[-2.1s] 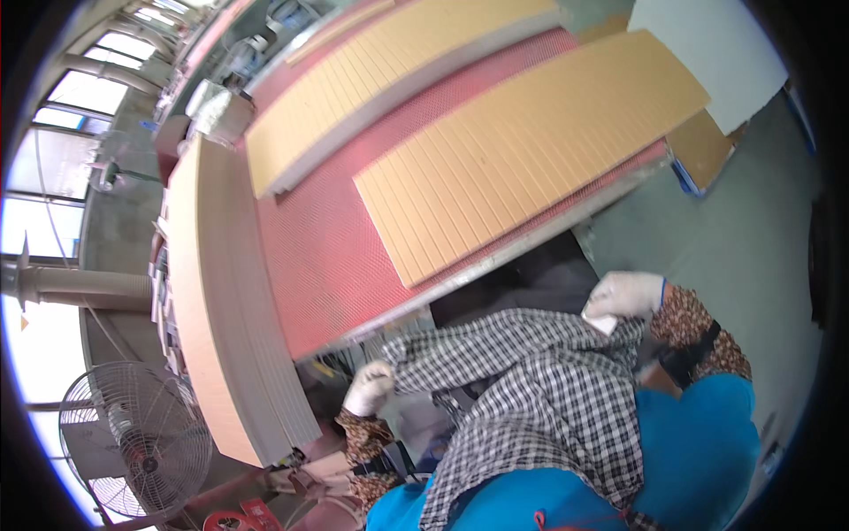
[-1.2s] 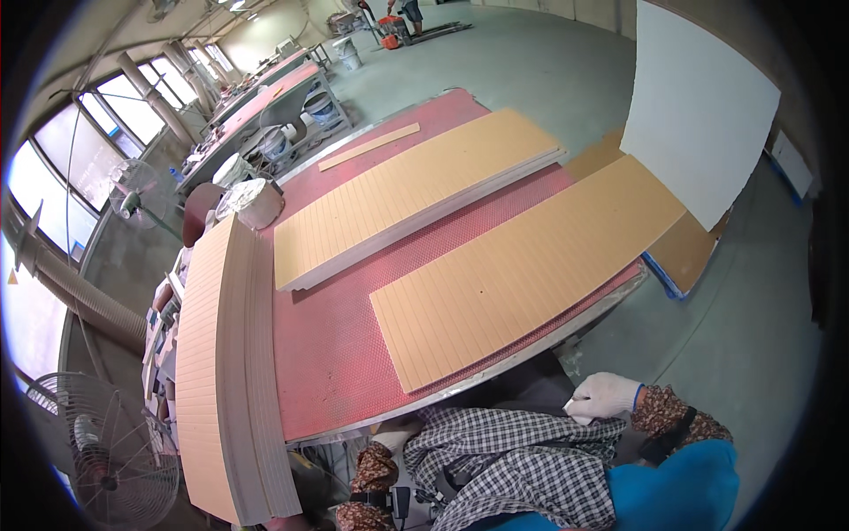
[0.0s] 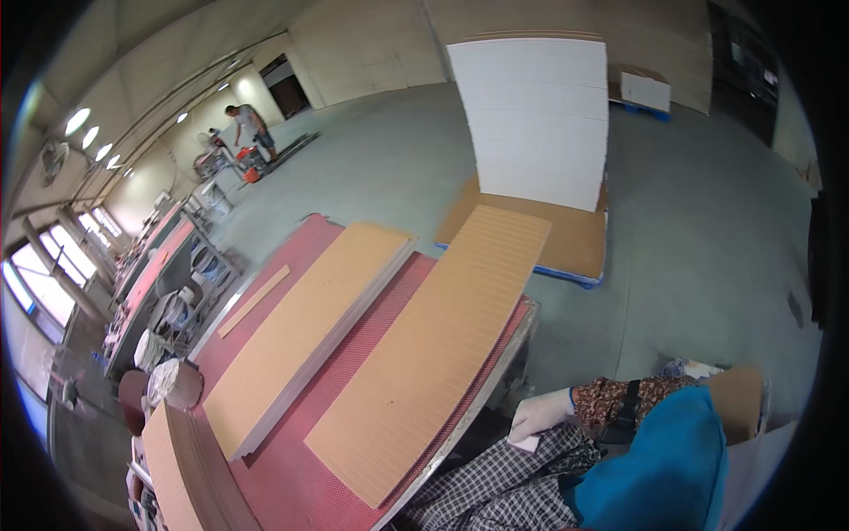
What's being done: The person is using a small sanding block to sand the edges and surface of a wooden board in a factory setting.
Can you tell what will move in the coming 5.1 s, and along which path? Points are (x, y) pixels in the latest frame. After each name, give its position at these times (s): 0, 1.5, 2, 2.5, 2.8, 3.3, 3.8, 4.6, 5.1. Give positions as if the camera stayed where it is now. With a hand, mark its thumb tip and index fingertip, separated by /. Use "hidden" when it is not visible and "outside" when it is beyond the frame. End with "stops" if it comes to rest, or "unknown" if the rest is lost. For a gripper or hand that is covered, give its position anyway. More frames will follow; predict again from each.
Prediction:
small white sanding block: (525, 442) hidden hidden (557, 352) (509, 369) (465, 409) (450, 397) (381, 346) (478, 407)
left hand: (393, 452)/(387, 453) (408, 513)/(411, 511) outside/(388, 529) (409, 475)/(365, 454) (418, 476)/(373, 456) (421, 476)/(373, 457) stops
right hand: (511, 442)/(518, 443) (508, 385)/(502, 376) (551, 346)/(550, 354) (552, 336)/(553, 346) (508, 365)/(511, 364) (467, 413)/(474, 407) (450, 399)/(464, 397) (380, 349)/(393, 342) (478, 410)/(491, 403)

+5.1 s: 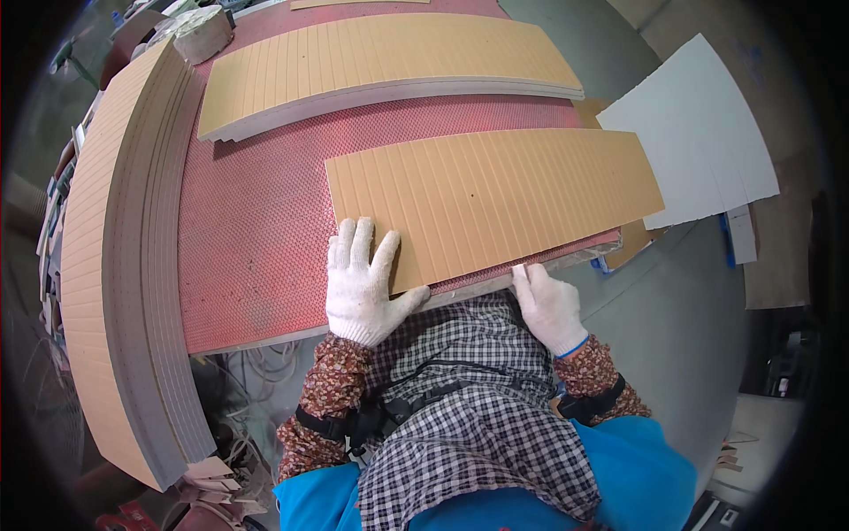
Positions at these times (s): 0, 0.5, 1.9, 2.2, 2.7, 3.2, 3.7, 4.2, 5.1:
small white sanding block: (519, 272) (512, 241) (510, 265) (494, 216) (460, 114) (513, 266) (485, 304) hidden hidden
grooved tan wooden board: (504, 196) (504, 201) (504, 196) (505, 202) (503, 206) (504, 192) (486, 191) (477, 196) (474, 193)
left hand: (417, 293)/(391, 234) (416, 296)/(390, 235) (418, 292)/(392, 233) (418, 295)/(393, 235) (421, 296)/(395, 237) (422, 289)/(396, 233) (393, 278)/(377, 240) (390, 273)/(379, 238) (382, 280)/(371, 243)
right hand: (520, 276)/(531, 279) (513, 247)/(519, 246) (509, 270)/(519, 276) (494, 221)/(504, 225) (456, 117)/(465, 123) (508, 273)/(518, 280) (488, 301)/(487, 308) (428, 480)/(411, 467) (520, 469)/(518, 461)

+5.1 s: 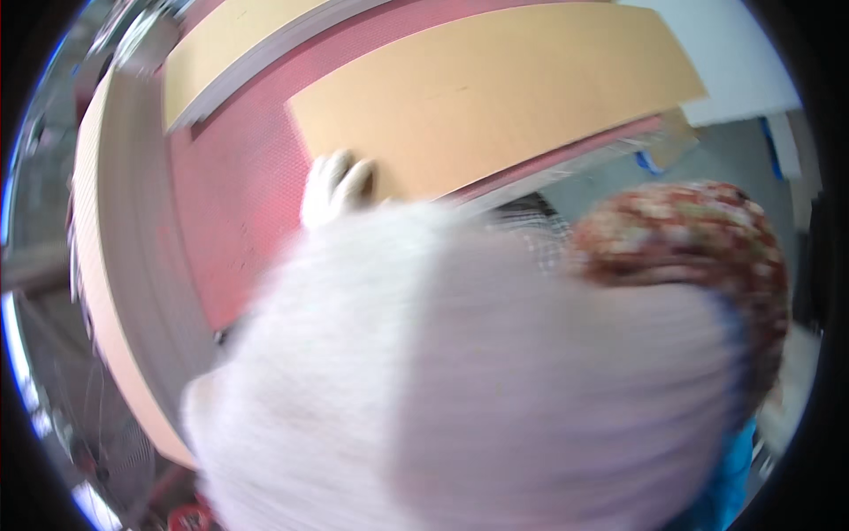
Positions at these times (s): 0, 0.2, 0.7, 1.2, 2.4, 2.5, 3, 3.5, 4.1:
small white sanding block: hidden hidden (514, 471) (554, 173) (565, 157) (566, 155) (534, 94) outside (573, 177)
grooved tan wooden board: (501, 90) (500, 93) (477, 97) (507, 85) (540, 74) (540, 73) (537, 67) (527, 78) (538, 71)
left hand: (391, 204)/(368, 165) (405, 196)/(382, 159) (413, 195)/(372, 156) (435, 212)/(380, 149) (431, 164)/(380, 115) unknown
right hand: (533, 465)/(539, 445) (506, 442)/(517, 427) (501, 414)/(519, 401) (553, 172)/(569, 183) (569, 173)/(566, 149) (568, 172)/(568, 149) (532, 96)/(550, 107) outside/(477, 6) (571, 177)/(583, 184)

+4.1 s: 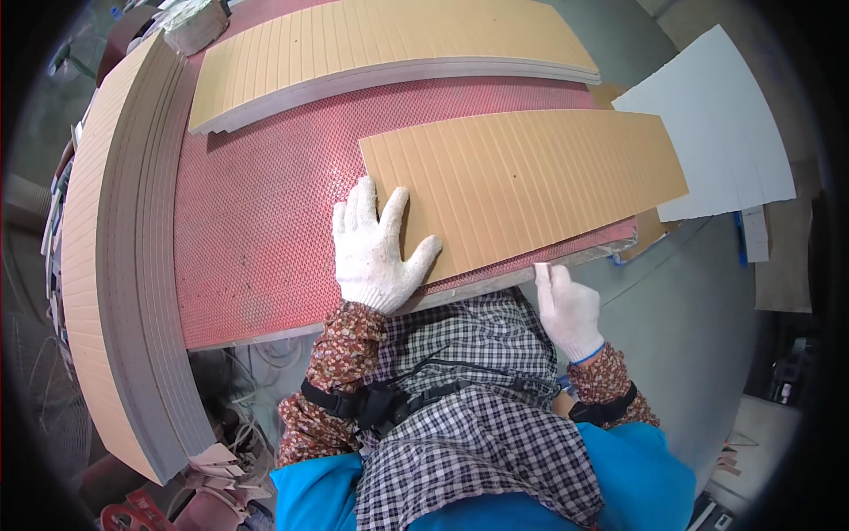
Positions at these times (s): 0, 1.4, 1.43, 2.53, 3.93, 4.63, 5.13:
small white sanding block: (541, 271) (482, 120) (487, 128) (512, 224) (517, 259) (476, 151) (456, 105)
right hand: (540, 271)/(549, 277) (483, 116)/(493, 126) (489, 128)/(500, 137) (510, 226)/(523, 234) (518, 278)/(519, 250) (478, 153)/(492, 161) (456, 106)/(470, 114)

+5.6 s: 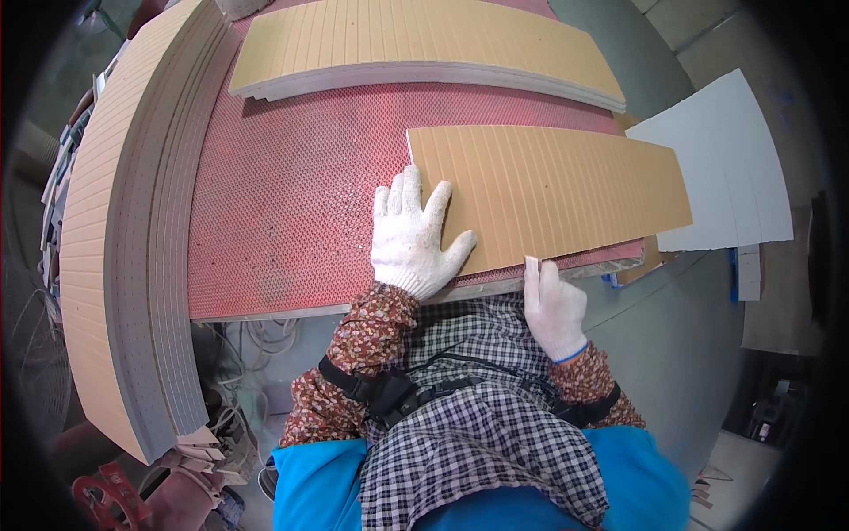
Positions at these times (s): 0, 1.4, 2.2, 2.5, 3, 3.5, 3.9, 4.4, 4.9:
small white sanding block: (531, 264) (486, 126) (511, 270) (504, 247) (476, 108) (498, 209) (506, 274) (487, 199) (461, 108)
left hand: (465, 236)/(440, 182) (466, 237)/(443, 183) (466, 235)/(442, 181) (459, 230)/(440, 182) (459, 232)/(441, 185) (458, 229)/(439, 183) (450, 219)/(442, 181) stops
right hand: (530, 268)/(536, 277) (487, 128)/(497, 138) (508, 281)/(518, 282) (504, 250)/(516, 257) (471, 113)/(479, 120) (496, 212)/(509, 224) (499, 282)/(515, 293) (483, 204)/(497, 212) (463, 112)/(473, 120)

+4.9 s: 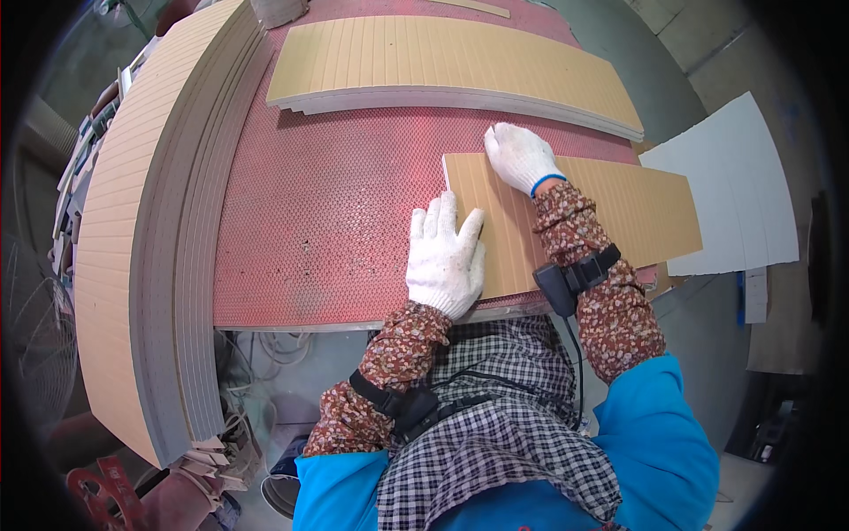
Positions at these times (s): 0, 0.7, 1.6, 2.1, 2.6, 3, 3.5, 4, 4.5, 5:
small white sanding block: (490, 134) (523, 304) (487, 150) (494, 181) (516, 296) (505, 280) (473, 138) (491, 200) (505, 294) (490, 266)
left hand: (480, 246)/(480, 209) (475, 242)/(475, 207) (472, 244)/(471, 210) (472, 241)/(471, 208) (467, 251)/(465, 218) (469, 255)/(464, 224) stops
right hand: (492, 138)/(500, 145) (516, 309)/(529, 320) (486, 156)/(496, 162) (495, 188)/(505, 194) (515, 309)/(519, 288) (503, 293)/(512, 289) (471, 140)/(480, 148) (489, 208)/(498, 210) (505, 308)/(507, 285) (488, 280)/(496, 272)

